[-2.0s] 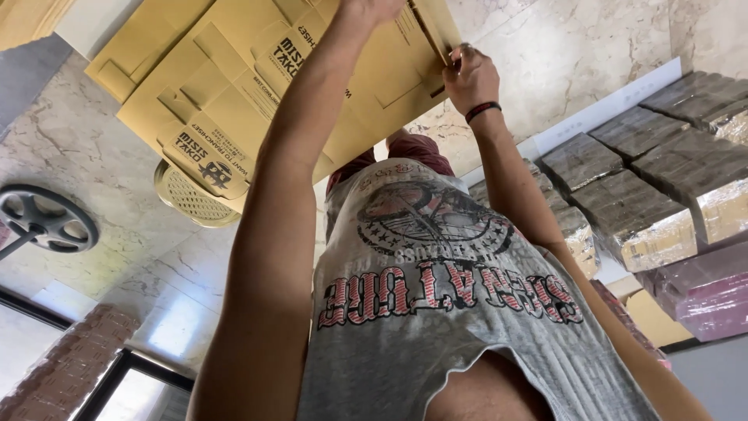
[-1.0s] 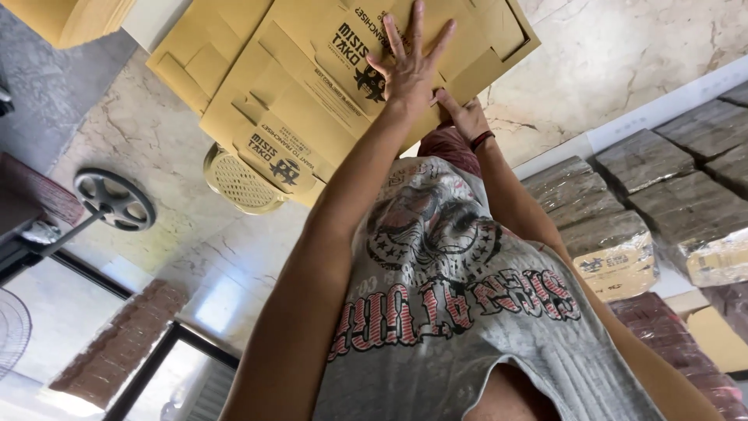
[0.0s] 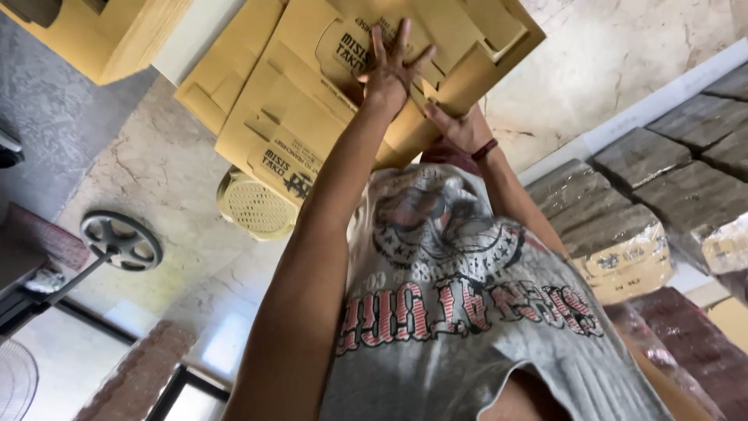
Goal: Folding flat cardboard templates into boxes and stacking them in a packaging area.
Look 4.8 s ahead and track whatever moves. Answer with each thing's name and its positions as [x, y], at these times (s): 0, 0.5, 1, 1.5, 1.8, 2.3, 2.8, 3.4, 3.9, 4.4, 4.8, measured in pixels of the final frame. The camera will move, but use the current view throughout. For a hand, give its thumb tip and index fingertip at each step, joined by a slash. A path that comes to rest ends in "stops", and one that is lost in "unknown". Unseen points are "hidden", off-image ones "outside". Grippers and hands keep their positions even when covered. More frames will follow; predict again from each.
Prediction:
die-cut cardboard sheet frame: [362, 82] [352, 92] [356, 79] [354, 82] [352, 92] [352, 95] [335, 83] stops
printed cardboard box blank: hidden [399, 50] [416, 22] [404, 15] [395, 27] [423, 8] outside outside outside outside outside
left hand: [379, 89]/[435, 53] [374, 96]/[397, 56] [375, 92]/[396, 54] [524, 46]/[513, 40] [542, 39]/[495, 53] [533, 55]/[510, 57] [558, 13]/[519, 37] outside outside outside [506, 91]/[508, 75]
right hand: [428, 108]/[431, 96] [515, 49]/[516, 57] [514, 26]/[527, 26] outside [495, 5]/[509, 8] outside outside outside outside outside outside

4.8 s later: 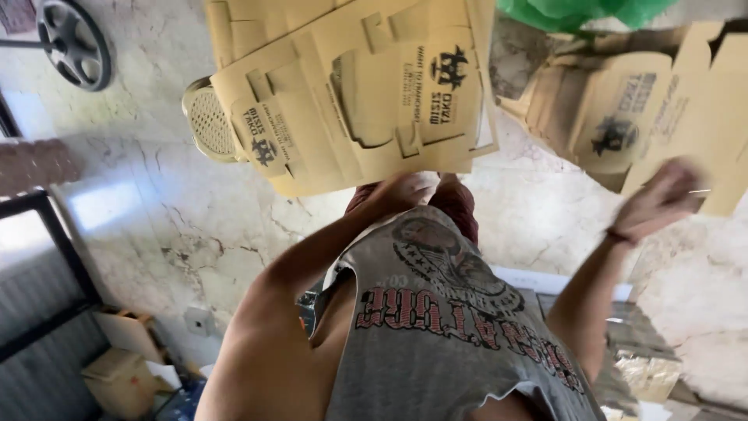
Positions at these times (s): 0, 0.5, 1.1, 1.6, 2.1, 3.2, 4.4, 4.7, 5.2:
die-cut cardboard sheet frame: [345, 99] [368, 106] [361, 110] [352, 121] [335, 130] [322, 123] [306, 117] [322, 107] [353, 89]
printed cardboard box blank: hidden [304, 119] [288, 110] [278, 111] [277, 116] [289, 113] [280, 110] [292, 111] [283, 108]
left hand: [430, 196]/[440, 187] [280, 183]/[281, 182] [247, 162]/[216, 138] [318, 145]/[302, 95] [326, 144]/[307, 96] [310, 138]/[336, 113] [276, 136]/[316, 128] [274, 136]/[316, 129] [259, 145]/[265, 116]
right hand: [675, 166]/[668, 169] [363, 158]/[363, 164] [330, 158]/[353, 157] [316, 159]/[320, 150] [316, 163]/[322, 173] [306, 160]/[307, 174] [266, 159]/[270, 163] [260, 161]/[279, 168] [287, 169]/[299, 174]

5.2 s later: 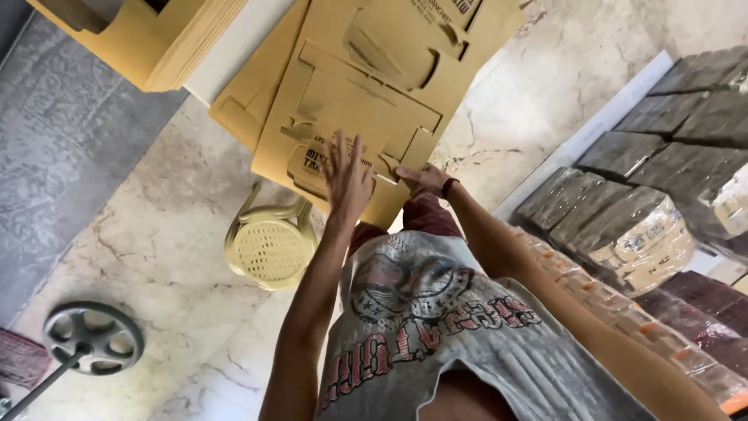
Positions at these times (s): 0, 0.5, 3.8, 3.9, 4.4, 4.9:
die-cut cardboard sheet frame: [374, 82] [396, 60] outside outside outside outside
printed cardboard box blank: [356, 123] [351, 130] [361, 142] stops
left hand: [369, 168]/[355, 136] [390, 207]/[367, 199] outside [35, 2]/[35, 6] [173, 58]/outside [185, 38]/outside
right hand: [398, 178]/[403, 181] outside outside outside outside unknown

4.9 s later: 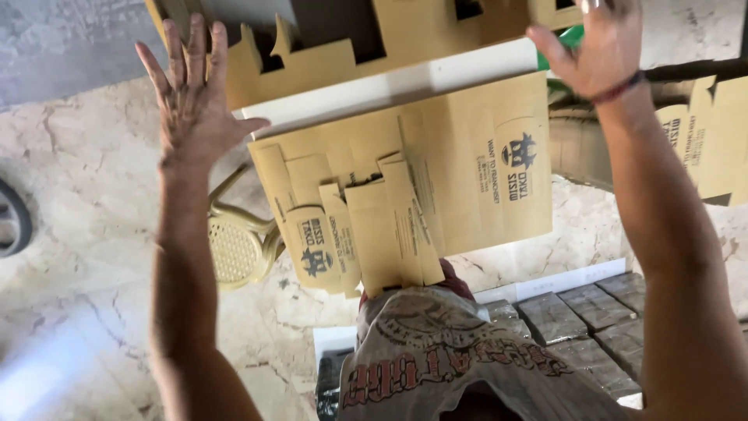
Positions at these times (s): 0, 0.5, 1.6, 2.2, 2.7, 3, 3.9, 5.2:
printed cardboard box blank: [362, 234] [362, 229] [507, 333] [635, 231] [691, 144] [683, 142] [669, 169] [669, 169]
stack of printed cardboard sheets: [421, 181] [421, 181] [421, 181] [421, 181] [421, 181] [421, 181] [428, 161] [420, 169]
left hand: [270, 120]/[217, 29] [351, 276]/[311, 261] [443, 357]/[440, 311] [566, 245]/[558, 207] [658, 182]/[629, 142] [662, 167]/[604, 134] [268, 149]/[258, 122] [249, 144]/[259, 149]

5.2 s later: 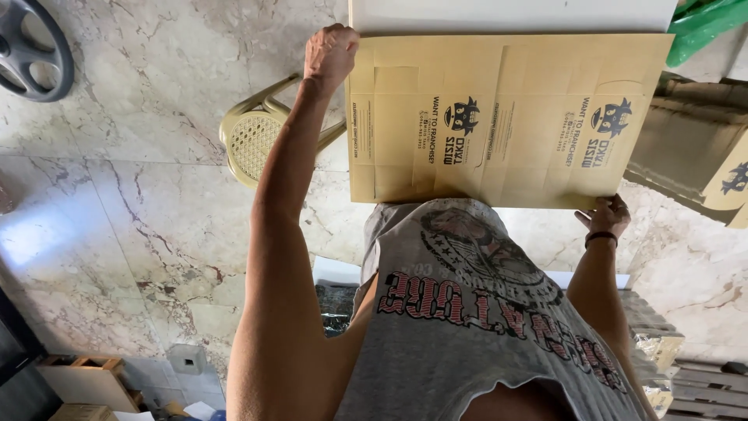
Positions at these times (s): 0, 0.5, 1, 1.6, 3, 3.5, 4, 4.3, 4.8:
stack of printed cardboard sheets: [497, 123] [504, 120] [503, 126] [505, 127] [524, 133] [522, 127] [529, 157] [533, 167] [607, 243]
left hand: [344, 44]/[353, 53] [363, 79]/[358, 78] [353, 89]/[351, 71] [359, 54]/[356, 29] [368, 77]/[362, 78] [364, 141]/[361, 135] [391, 176]/[384, 169] [424, 191]/[400, 173] [447, 208]/[432, 158]
right hand: [599, 203]/[603, 189] [599, 198]/[608, 192] [600, 197]/[607, 188] [604, 205]/[607, 192] [616, 198]/[619, 189] [614, 197]/[616, 186] [599, 197]/[607, 190] [595, 193]/[607, 189] [429, 248]/[459, 192]

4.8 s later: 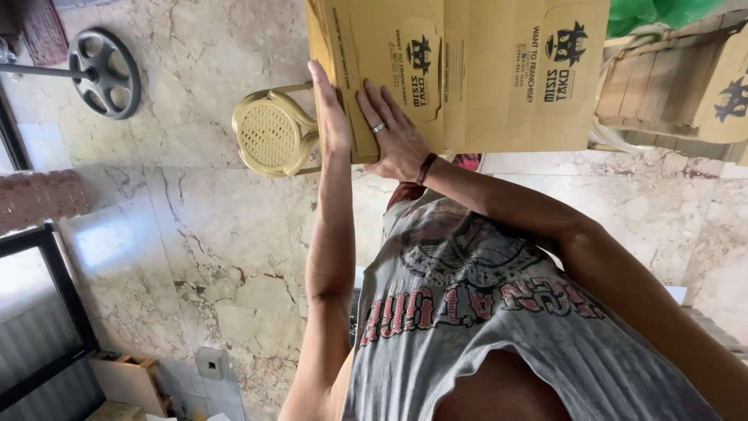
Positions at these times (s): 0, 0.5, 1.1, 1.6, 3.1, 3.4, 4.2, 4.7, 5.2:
stack of printed cardboard sheets: [456, 72] outside stops
printed cardboard sheet: hidden [403, 60] [376, 64] [410, 65] [439, 107] [436, 102] [449, 85] [450, 75] [440, 82]
left hand: [308, 64]/[326, 48] [327, 86]/[321, 71] [396, 139]/[387, 120] [294, 116]/[312, 152] [333, 170]/[321, 160] [516, 122]/[490, 68] [502, 109]/[549, 76] stops
right hand: [359, 170]/[365, 90] [429, 116]/[424, 102] [355, 159]/[377, 142] [495, 122]/[480, 117] [558, 147]/[557, 148] [553, 140]/[554, 141] [592, 36]/[579, 59] [579, 8]/[577, 21] [576, 56]/[583, 48]

